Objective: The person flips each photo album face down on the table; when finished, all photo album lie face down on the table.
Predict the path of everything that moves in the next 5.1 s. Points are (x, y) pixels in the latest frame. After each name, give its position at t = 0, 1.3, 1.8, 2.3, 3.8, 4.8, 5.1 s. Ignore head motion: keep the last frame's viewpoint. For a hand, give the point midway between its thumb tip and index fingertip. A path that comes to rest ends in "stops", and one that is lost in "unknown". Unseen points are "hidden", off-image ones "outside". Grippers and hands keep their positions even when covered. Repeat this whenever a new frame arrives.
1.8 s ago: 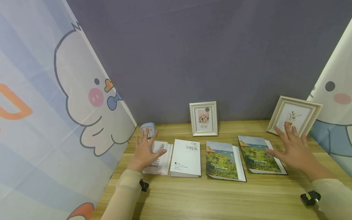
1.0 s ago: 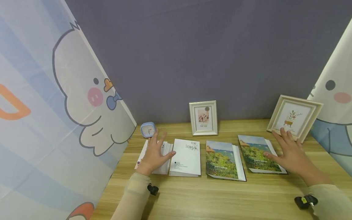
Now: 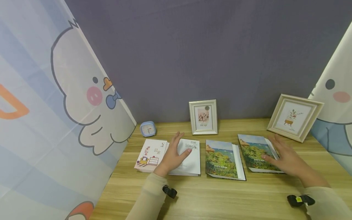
left hand: (187, 143) (227, 150) (241, 153) (250, 155) (251, 157) (251, 149) (252, 147)
right hand: (269, 147) (265, 153) (263, 157) (263, 159) (262, 158) (261, 155) (261, 153)

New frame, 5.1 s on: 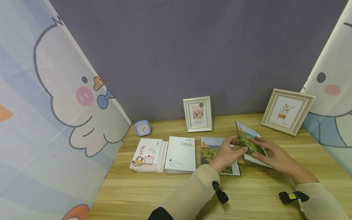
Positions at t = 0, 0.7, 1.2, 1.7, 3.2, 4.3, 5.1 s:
photo album with green landscape cover: (251, 143) (251, 141) (253, 140) (256, 140) (259, 143) (260, 147) (260, 149)
left hand: (246, 143) (251, 142) (255, 146) (255, 146) (260, 162) (257, 167) (257, 166)
right hand: (256, 149) (258, 145) (263, 140) (267, 140) (275, 140) (281, 149) (281, 154)

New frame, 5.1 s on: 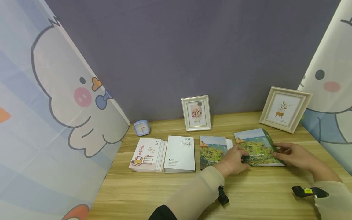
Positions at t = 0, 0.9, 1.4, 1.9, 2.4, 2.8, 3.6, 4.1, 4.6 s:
left hand: (255, 165) (253, 164) (253, 164) (245, 154) (228, 154) (212, 154) (202, 156) (203, 160) (205, 160)
right hand: (279, 152) (278, 152) (278, 152) (274, 145) (258, 148) (243, 152) (228, 159) (228, 163) (228, 163)

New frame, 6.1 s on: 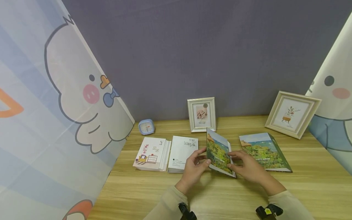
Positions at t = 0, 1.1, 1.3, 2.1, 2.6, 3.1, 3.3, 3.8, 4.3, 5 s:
left hand: (209, 157) (211, 157) (212, 158) (215, 160) (217, 161) (219, 165) (221, 167) (222, 169) (223, 171) (224, 175)
right hand: (229, 162) (225, 163) (225, 163) (226, 160) (227, 159) (233, 154) (236, 152) (236, 153) (237, 153) (241, 153)

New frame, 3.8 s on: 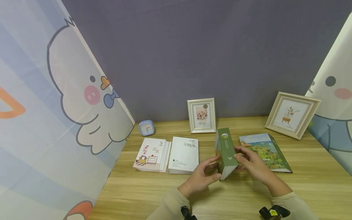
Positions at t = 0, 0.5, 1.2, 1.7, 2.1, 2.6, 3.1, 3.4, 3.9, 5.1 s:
right hand: (236, 153) (237, 153) (241, 153) (240, 156) (240, 157) (239, 158) (239, 159) (239, 159) (239, 159) (236, 161)

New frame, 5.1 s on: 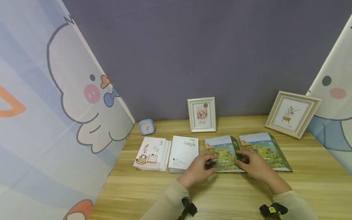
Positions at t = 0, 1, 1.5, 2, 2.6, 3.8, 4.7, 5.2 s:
left hand: (220, 166) (179, 147) (168, 147) (167, 150) (170, 153) (172, 154) (173, 152) (172, 149)
right hand: (236, 160) (221, 157) (208, 155) (196, 155) (189, 160) stops

